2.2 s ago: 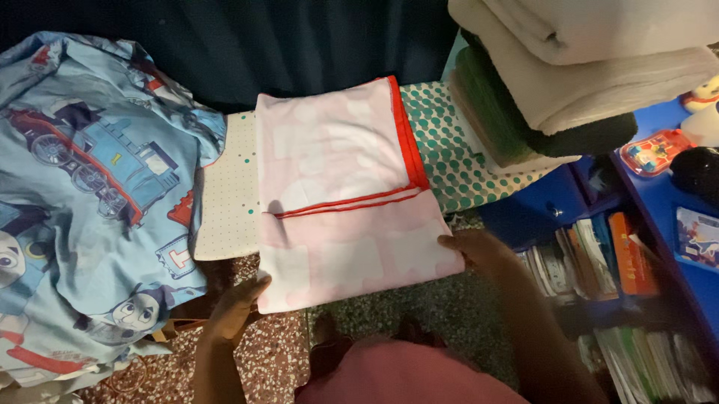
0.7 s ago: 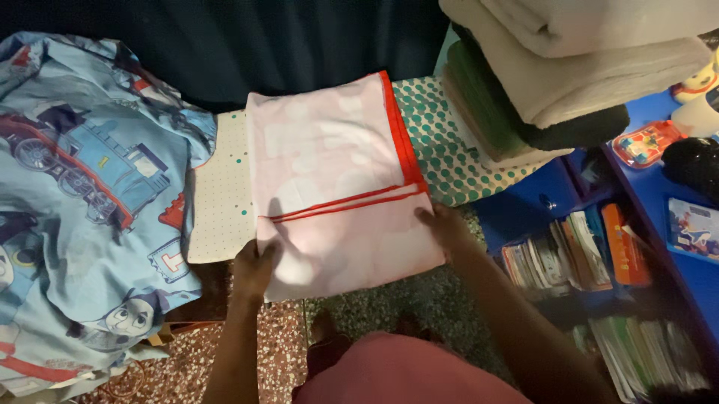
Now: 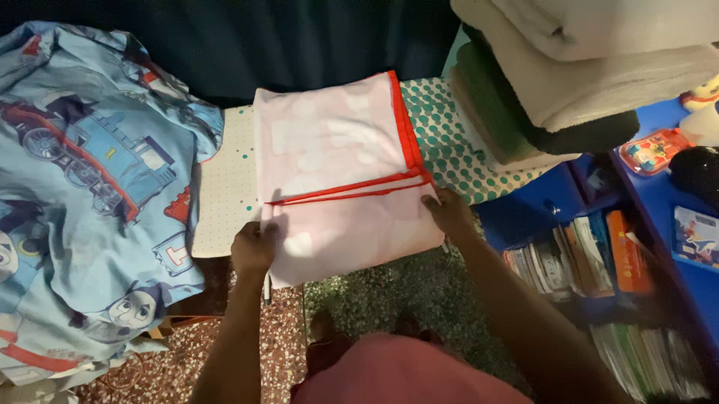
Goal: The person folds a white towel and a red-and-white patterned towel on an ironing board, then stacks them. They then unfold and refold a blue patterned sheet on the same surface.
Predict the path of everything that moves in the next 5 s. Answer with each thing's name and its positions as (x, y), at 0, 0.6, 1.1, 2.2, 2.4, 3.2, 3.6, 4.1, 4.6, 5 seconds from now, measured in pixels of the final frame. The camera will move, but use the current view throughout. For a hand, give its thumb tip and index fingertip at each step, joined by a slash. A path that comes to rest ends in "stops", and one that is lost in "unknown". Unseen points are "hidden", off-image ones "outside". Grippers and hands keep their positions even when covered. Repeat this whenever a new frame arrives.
pink and white towel with red trim: (345, 182) (342, 178) (339, 177) (345, 194) (346, 197) (352, 226) (351, 228) (351, 216) (337, 176) (340, 168)
left hand: (273, 227)/(267, 231) (279, 230)/(234, 254) (273, 238)/(271, 258) (274, 257)/(269, 290) (277, 261)/(267, 294) (282, 311)/(283, 303) (274, 298)/(272, 284) (256, 272)/(265, 254) (227, 197)/(251, 198) (265, 205)/(246, 202)
right hand: (424, 196)/(429, 194) (425, 200)/(438, 198) (421, 210)/(444, 210) (434, 232)/(431, 234) (432, 234)/(429, 240) (439, 281)/(437, 283) (443, 268)/(442, 270) (456, 216)/(442, 225) (458, 156)/(435, 171) (451, 160)/(443, 179)

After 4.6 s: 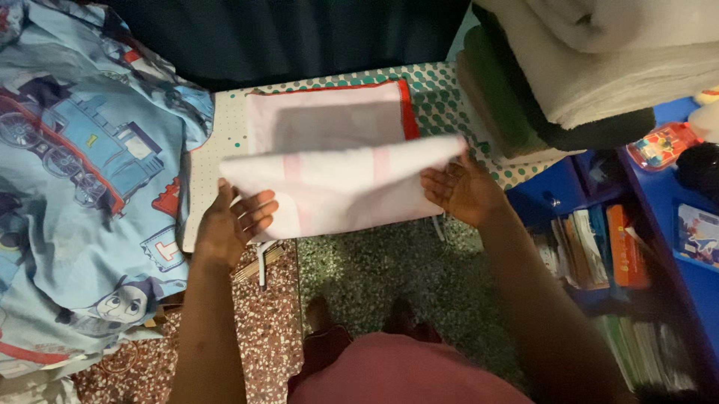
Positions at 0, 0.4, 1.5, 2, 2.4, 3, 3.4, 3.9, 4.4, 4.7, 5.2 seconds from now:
pink and white towel with red trim: (337, 166) (340, 157) (344, 201) (348, 207) (348, 212) (359, 221) (346, 175) (341, 160) (340, 170) (352, 177) (395, 81)
left hand: (219, 188)/(246, 189) (260, 195)/(240, 192) (274, 266)/(265, 267) (266, 269)/(251, 265) (260, 274)/(253, 259) (239, 269)/(256, 252) (226, 161)/(238, 165) (258, 169)/(224, 159) (267, 181)/(261, 197) (266, 175)/(264, 180) (244, 48)/(241, 45)
right hand: (466, 147)/(440, 162) (458, 152)/(448, 171) (440, 245)/(435, 221) (441, 235)/(437, 232) (444, 235)/(444, 222) (481, 206)/(460, 198) (472, 126)/(451, 142) (431, 132)/(434, 141) (408, 153)/(406, 159) (423, 155)/(412, 162) (494, 104)/(470, 77)

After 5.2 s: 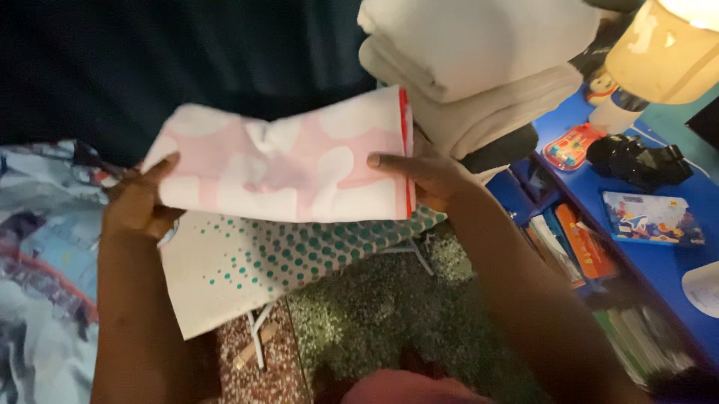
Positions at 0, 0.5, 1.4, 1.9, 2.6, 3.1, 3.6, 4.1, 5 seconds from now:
pink and white towel with red trim: (286, 163) (396, 14) (488, 7) outside (505, 3) (511, 16) stops
left hand: (174, 156)/(174, 152) outside outside outside outside (388, 97)/(374, 68) (274, 182)/(264, 155) (219, 266)/(204, 246) (186, 355)/(154, 325)
right hand: (372, 162)/(358, 140) (525, 55)/outside (551, 72)/(587, 43) (618, 23)/outside (595, 81)/(604, 89) (565, 137)/(551, 138) (460, 186)/(478, 180) (358, 233)/(389, 197) (337, 291)/(350, 247)

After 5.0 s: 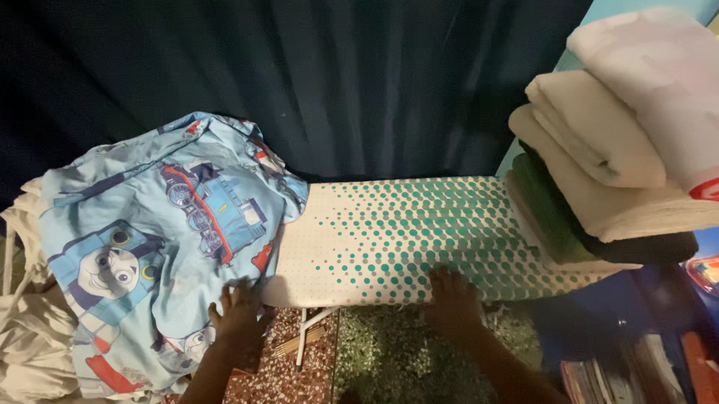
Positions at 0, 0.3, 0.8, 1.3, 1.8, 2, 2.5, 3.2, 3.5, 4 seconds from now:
blue train-print sheet: (169, 247) (169, 247) (169, 247) (182, 238) (329, 291) (347, 277) (355, 278) (351, 271) (355, 268) (401, 305)
left hand: (275, 312)/(262, 277) (245, 280)/(240, 269) (286, 296)/(269, 268) (260, 265)/(261, 257) (421, 331)/(427, 324) (413, 304)/(418, 294) (423, 339)/(401, 281) (367, 289)/(375, 289) (353, 289)/(359, 287) (379, 312)/(379, 297)
right hand: (417, 312)/(439, 277) (418, 312)/(438, 277) (422, 312)/(438, 277) (420, 310)/(429, 284) (409, 357)/(399, 332) (423, 336)/(420, 330) (452, 284)/(448, 295) (430, 319)/(429, 293) (423, 334)/(418, 324) (537, 324)/(513, 315)

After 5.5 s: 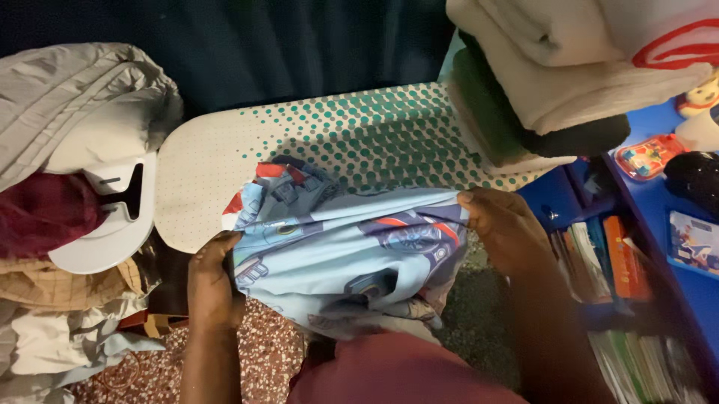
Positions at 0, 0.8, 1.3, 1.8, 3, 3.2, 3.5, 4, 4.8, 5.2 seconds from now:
blue train-print sheet: (343, 247) (353, 241) (347, 241) (335, 246) (342, 253) (344, 252) (341, 267) (343, 285) (379, 286) (381, 286)
left hand: (232, 243)/(246, 232) (311, 251)/(306, 240) (275, 232)/(271, 236) (321, 251)/(325, 248) (239, 231)/(259, 223) (206, 233)/(228, 215) (243, 233)/(264, 222) (305, 252)/(315, 248) (377, 293)/(368, 257) (374, 273)/(363, 262)
right hand: (467, 196)/(450, 204) (459, 193)/(440, 196) (437, 224)/(429, 214) (359, 274)/(354, 252) (440, 228)/(447, 227) (474, 217)/(482, 218) (436, 220)/(440, 225) (367, 262)/(364, 266) (390, 246)/(377, 239) (398, 241)/(383, 229)

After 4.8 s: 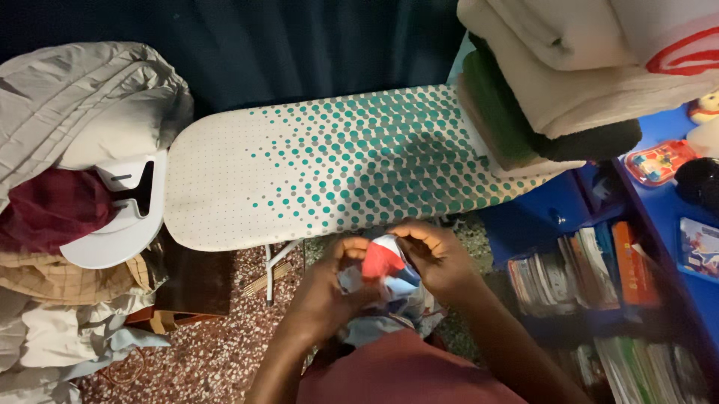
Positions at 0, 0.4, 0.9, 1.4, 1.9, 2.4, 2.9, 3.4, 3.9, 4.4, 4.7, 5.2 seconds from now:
blue train-print sheet: (388, 286) (390, 286) (376, 281) (366, 271) (324, 210) (255, 202) (309, 231) (382, 264) (401, 277) (383, 278) (376, 273) (374, 271)
left hand: (385, 294)/(376, 257) (382, 274)/(372, 262) (341, 240)/(345, 247) (319, 194)/(319, 206) (262, 42)/(256, 53) outside outside (248, 116)/(249, 125) (406, 276)/(408, 262) (351, 252)/(359, 255) (336, 251)/(342, 251) (318, 242)/(319, 234)
right hand: (398, 247)/(386, 239) (406, 241)/(392, 230) (402, 244)/(393, 230) (382, 249)/(378, 248) (360, 302)/(361, 275) (430, 307)/(437, 297) (503, 213)/(501, 209) (446, 219)/(435, 200) (408, 251)/(394, 230) (415, 240)/(401, 228) (442, 213)/(430, 208) (436, 218)/(428, 213)

